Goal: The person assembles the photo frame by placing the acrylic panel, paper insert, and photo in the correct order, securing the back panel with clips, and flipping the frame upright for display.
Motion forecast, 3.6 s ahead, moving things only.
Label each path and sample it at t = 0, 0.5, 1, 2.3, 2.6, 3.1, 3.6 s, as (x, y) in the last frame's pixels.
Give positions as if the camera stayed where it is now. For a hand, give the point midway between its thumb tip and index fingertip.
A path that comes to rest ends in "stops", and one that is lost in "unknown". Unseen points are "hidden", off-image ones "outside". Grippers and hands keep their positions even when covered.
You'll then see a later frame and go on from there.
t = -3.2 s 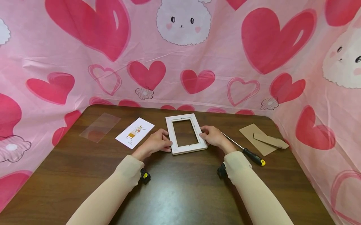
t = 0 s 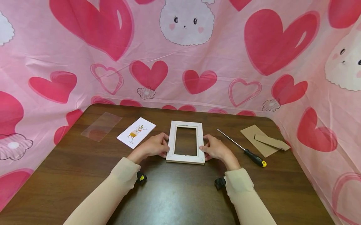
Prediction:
left hand: (169, 146) (169, 147) (165, 143) (107, 119) (102, 122) (98, 128) (96, 128)

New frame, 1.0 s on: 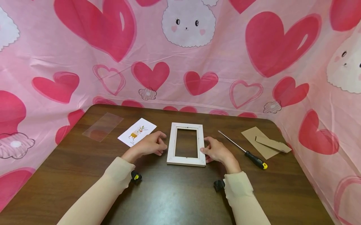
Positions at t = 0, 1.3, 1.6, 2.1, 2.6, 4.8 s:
left hand: (166, 143) (109, 120) (104, 122) (100, 128) (97, 128) unknown

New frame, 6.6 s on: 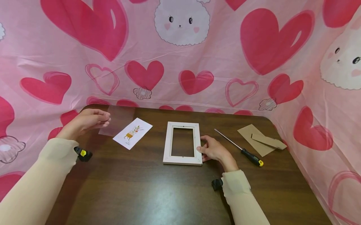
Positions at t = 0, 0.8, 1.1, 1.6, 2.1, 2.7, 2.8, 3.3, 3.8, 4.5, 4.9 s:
clear acrylic panel: (117, 122) (151, 126) (157, 127) (167, 131) (175, 135) (180, 138) (181, 139) (182, 140) stops
left hand: (107, 116) (141, 120) (147, 124) (157, 128) (165, 132) (171, 134) (172, 135) stops

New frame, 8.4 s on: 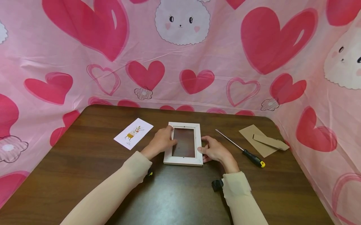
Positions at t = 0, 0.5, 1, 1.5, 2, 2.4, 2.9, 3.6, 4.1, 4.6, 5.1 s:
white card with deer picture: (134, 133) (134, 133) (134, 133) (134, 133) (134, 132) (135, 133) (134, 133) (135, 131) (136, 127) (136, 122) (135, 120)
left hand: (174, 136) (160, 127) (146, 128) (140, 131) (140, 134) (140, 134) (140, 134) (139, 134) (138, 128) (135, 122) (131, 113)

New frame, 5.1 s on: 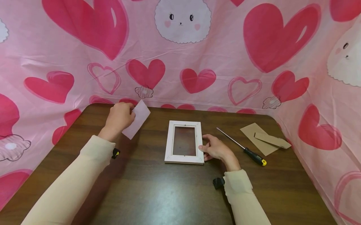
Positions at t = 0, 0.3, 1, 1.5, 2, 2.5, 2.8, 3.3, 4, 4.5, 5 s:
white card with deer picture: (135, 119) (147, 119) (172, 130) (180, 136) (180, 138) (180, 138) (182, 139) stops
left hand: (131, 112) (138, 111) (162, 125) (170, 131) (171, 133) (170, 134) (172, 134) (174, 135) stops

